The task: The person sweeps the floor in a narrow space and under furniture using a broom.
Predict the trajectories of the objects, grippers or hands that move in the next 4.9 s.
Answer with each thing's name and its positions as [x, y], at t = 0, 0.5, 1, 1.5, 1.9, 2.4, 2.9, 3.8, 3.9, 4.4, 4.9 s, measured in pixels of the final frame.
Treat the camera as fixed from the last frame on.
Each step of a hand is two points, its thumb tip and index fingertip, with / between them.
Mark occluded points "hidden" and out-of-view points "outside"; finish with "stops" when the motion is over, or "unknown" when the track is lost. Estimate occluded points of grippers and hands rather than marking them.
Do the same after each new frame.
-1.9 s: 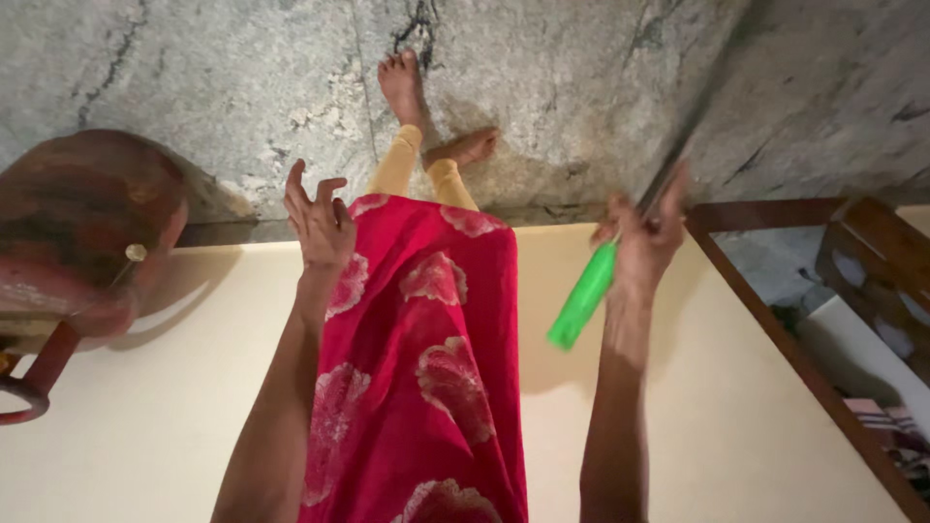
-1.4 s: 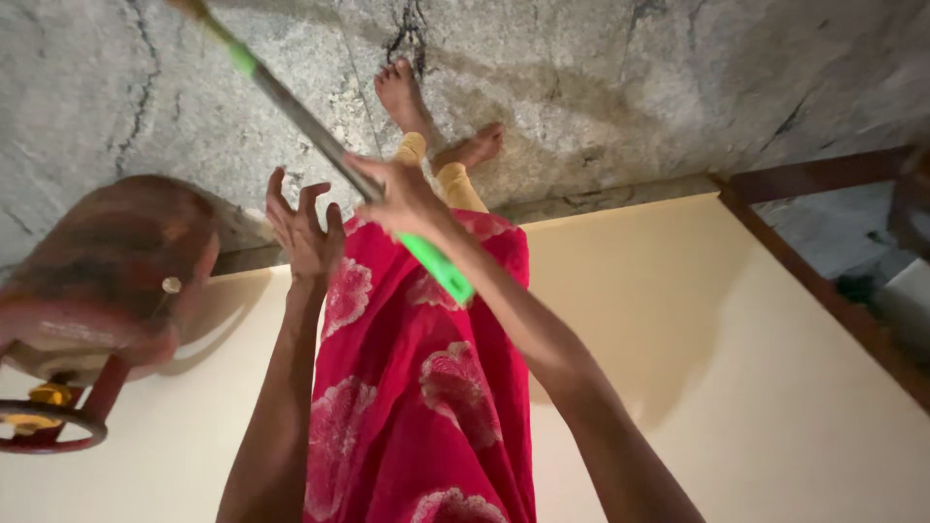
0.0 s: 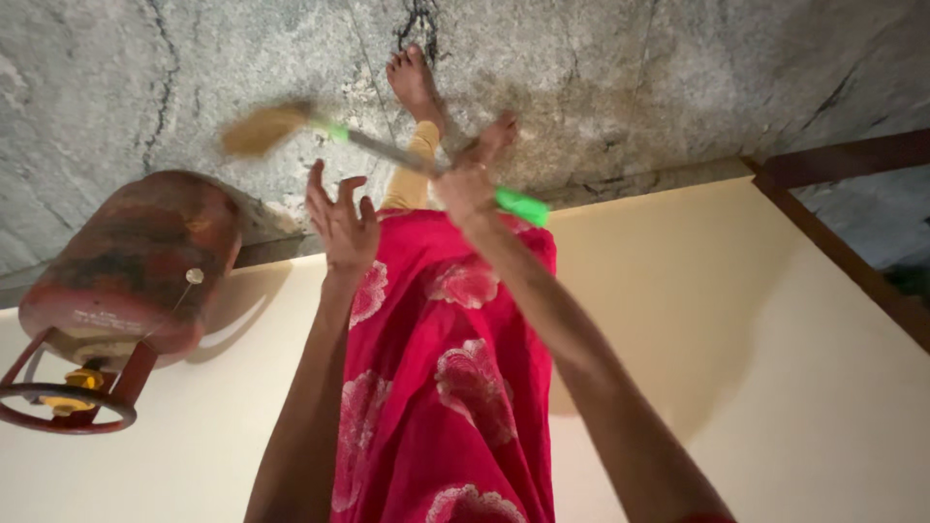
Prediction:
grass broom with metal shaft and green grip: [371, 145] [702, 34] [502, 142] [505, 127] [790, 113] [472, 225] [686, 121] [273, 188] [253, 207] outside [613, 39]
left hand: [366, 199]/[360, 178] [392, 213]/[386, 195] [435, 260]/[433, 239] [463, 263]/[460, 246] [459, 275]/[456, 257] [466, 274]/[459, 258] [471, 264]/[464, 246] [313, 252]/[302, 236] [289, 255]/[278, 240] [258, 272]/[246, 257] [253, 258]/[240, 242]
right hand: [452, 175]/[442, 163] [674, 143]/[695, 119] [556, 284]/[579, 241] [563, 230]/[558, 221] [710, 206]/[739, 190] [573, 271]/[541, 256] [688, 222]/[697, 200] [411, 276]/[389, 239] [368, 250]/[340, 220] [285, 94]/[276, 50] [580, 187]/[611, 162]

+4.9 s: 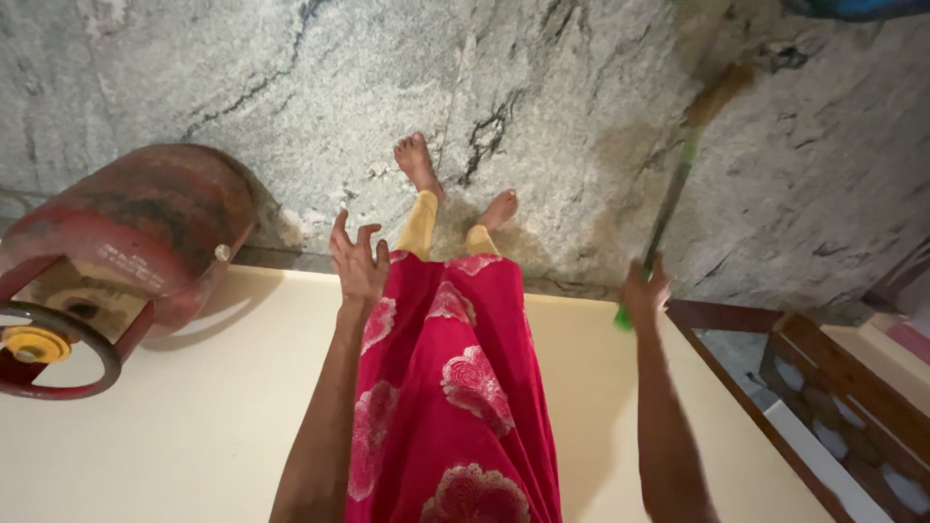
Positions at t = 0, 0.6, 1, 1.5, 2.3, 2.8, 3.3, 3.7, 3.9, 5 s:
grass broom with metal shaft and green grip: [677, 183] outside [631, 27] [592, 149] outside [718, 120] [804, 227] [682, 219] [615, 203] [656, 239]
left hand: [382, 245]/[375, 229] [360, 245]/[353, 227] [362, 230]/[355, 213] [369, 228]/[362, 211] [332, 266]/[324, 251] [502, 236]/[502, 217] [616, 272]/[620, 255] [648, 265]/[650, 250] [649, 271]/[653, 258] [673, 260]/[681, 253]
right hand: [634, 264]/[652, 255] [413, 167]/[417, 112] [603, 180]/[622, 152] [553, 285]/[589, 260] [463, 53]/[480, 28] [678, 202]/[686, 195] [787, 237]/[797, 231] [648, 345]/[650, 326] [595, 281]/[600, 259] [645, 327]/[640, 300]

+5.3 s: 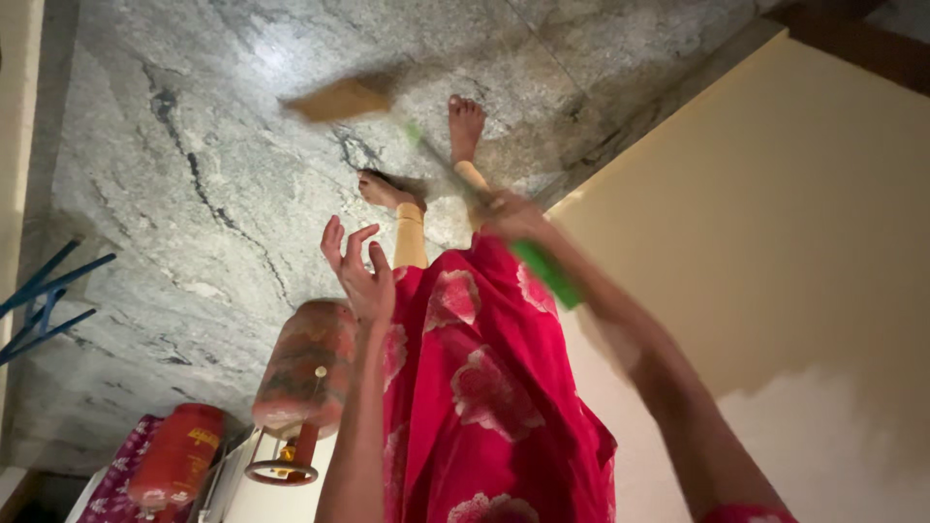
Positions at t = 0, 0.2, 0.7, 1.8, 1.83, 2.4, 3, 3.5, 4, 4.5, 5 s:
grass broom with metal shaft and green grip: [433, 155] [599, 26] [481, 103] [672, 142] [697, 120] [729, 100] [855, 10] [738, 166] [671, 68] outside outside
left hand: [375, 245]/[376, 226] [385, 242]/[387, 222] [412, 227]/[417, 209] [486, 117]/[486, 94] [488, 114]/[488, 92] [546, 155]/[546, 135] [590, 112]/[596, 86] [548, 96]/[556, 65] [524, 71]/[527, 47] [601, 92]/[608, 64] [715, 61]/[720, 32]
right hand: [483, 224]/[485, 205] [620, 104]/[627, 96] [561, 232]/[558, 187] [708, 222]/[695, 232] [724, 199]/[710, 210] [779, 248]/[731, 232] [813, 123]/[837, 94] [725, 309]/[694, 306] [641, 104]/[639, 110] outside outside

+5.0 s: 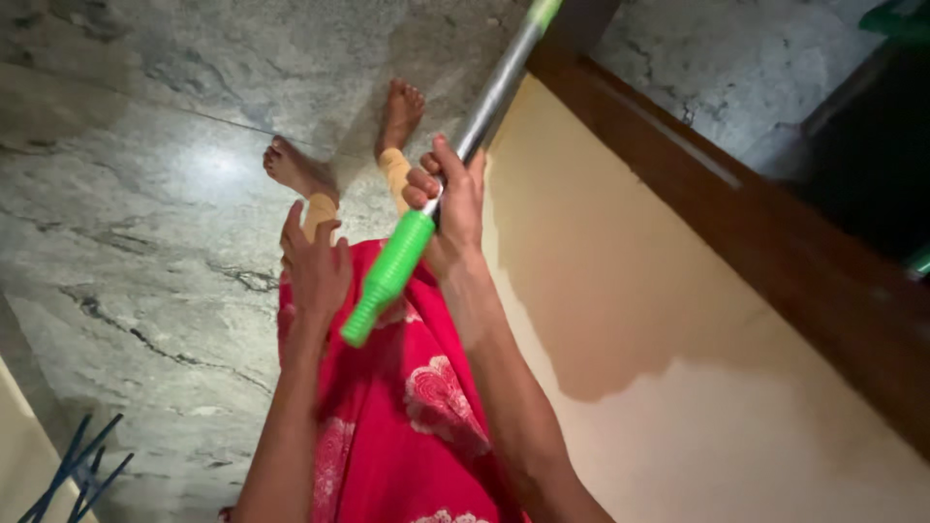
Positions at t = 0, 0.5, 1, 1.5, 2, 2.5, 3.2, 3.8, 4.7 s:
grass broom with metal shaft and green grip: [519, 51] outside [550, 0] outside outside [365, 177] outside [440, 139] [372, 162]
left hand: [342, 237]/[335, 217] [360, 202]/[350, 180] [374, 206]/[368, 185] [330, 211]/[325, 188] [230, 181]/[219, 159] [207, 162]/[195, 140] [276, 207]/[264, 193] [325, 149]/[327, 129] [392, 196]/[374, 175]
right hand: [438, 135]/[451, 139] [525, 49]/[536, 32] [495, 15]/[488, 38] [457, 83]/[483, 75] outside [314, 288]/[342, 251] outside [514, 189]/[497, 176] [501, 231]/[480, 187]

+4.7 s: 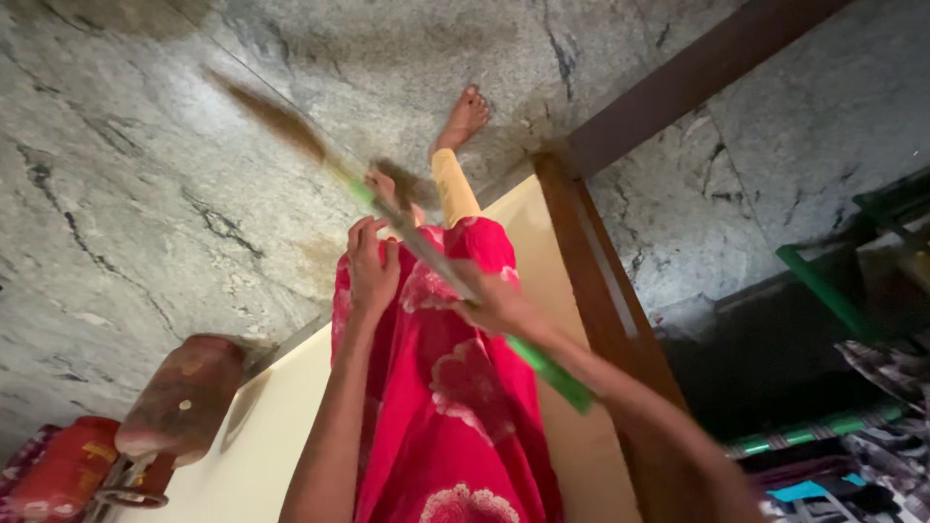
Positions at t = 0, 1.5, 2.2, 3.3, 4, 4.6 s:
grass broom with metal shaft and green grip: [387, 212] [322, 290] [253, 244] [316, 240] [272, 404] [244, 317]
left hand: [389, 242]/[383, 222] [264, 362]/[252, 345] [306, 383]/[289, 379] [335, 394]/[328, 391] [295, 434]/[289, 429] [286, 435]/[284, 429]
right hand: [458, 305]/[458, 266] [374, 300]/[377, 299] [341, 319]/[362, 324] [373, 272]/[401, 275] [309, 397]/[308, 376] [299, 343]/[324, 343]

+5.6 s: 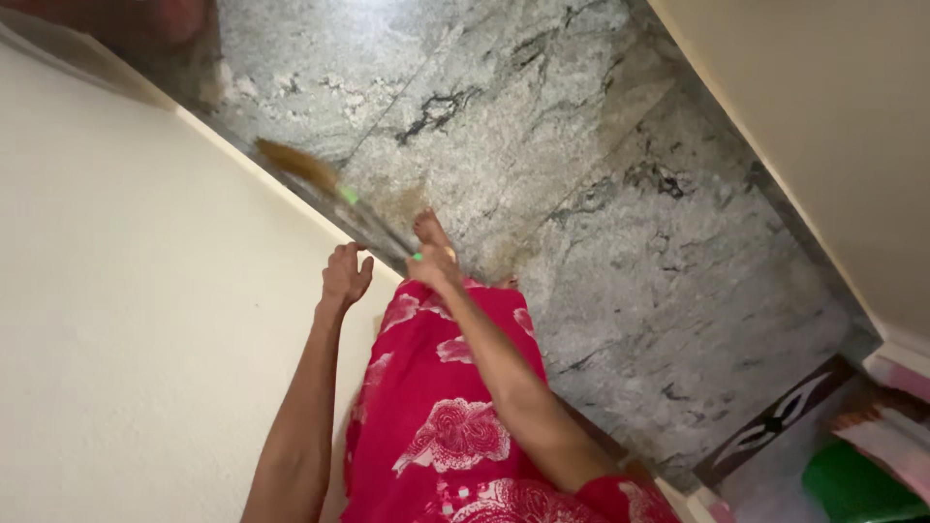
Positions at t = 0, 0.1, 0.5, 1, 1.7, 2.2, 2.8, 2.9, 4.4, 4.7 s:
grass broom with metal shaft and green grip: [366, 214] [395, 195] [580, 239] [452, 145] [420, 141] [551, 169] [273, 130] [317, 114] hidden [497, 35]
left hand: [369, 257]/[361, 244] [367, 256]/[360, 244] [374, 252]/[366, 242] [372, 235]/[365, 222] [356, 237]/[345, 220] [358, 218]/[350, 205] [344, 260]/[343, 242] [352, 250]/[352, 231] [404, 212]/[401, 195] [409, 206]/[408, 189]
right hand: [406, 256]/[414, 248] [437, 255]/[444, 243] [573, 286]/[568, 292] [460, 264]/[468, 261] [448, 221]/[463, 215] [519, 238]/[516, 245] [333, 196]/[341, 177] [359, 178]/[368, 161] unknown

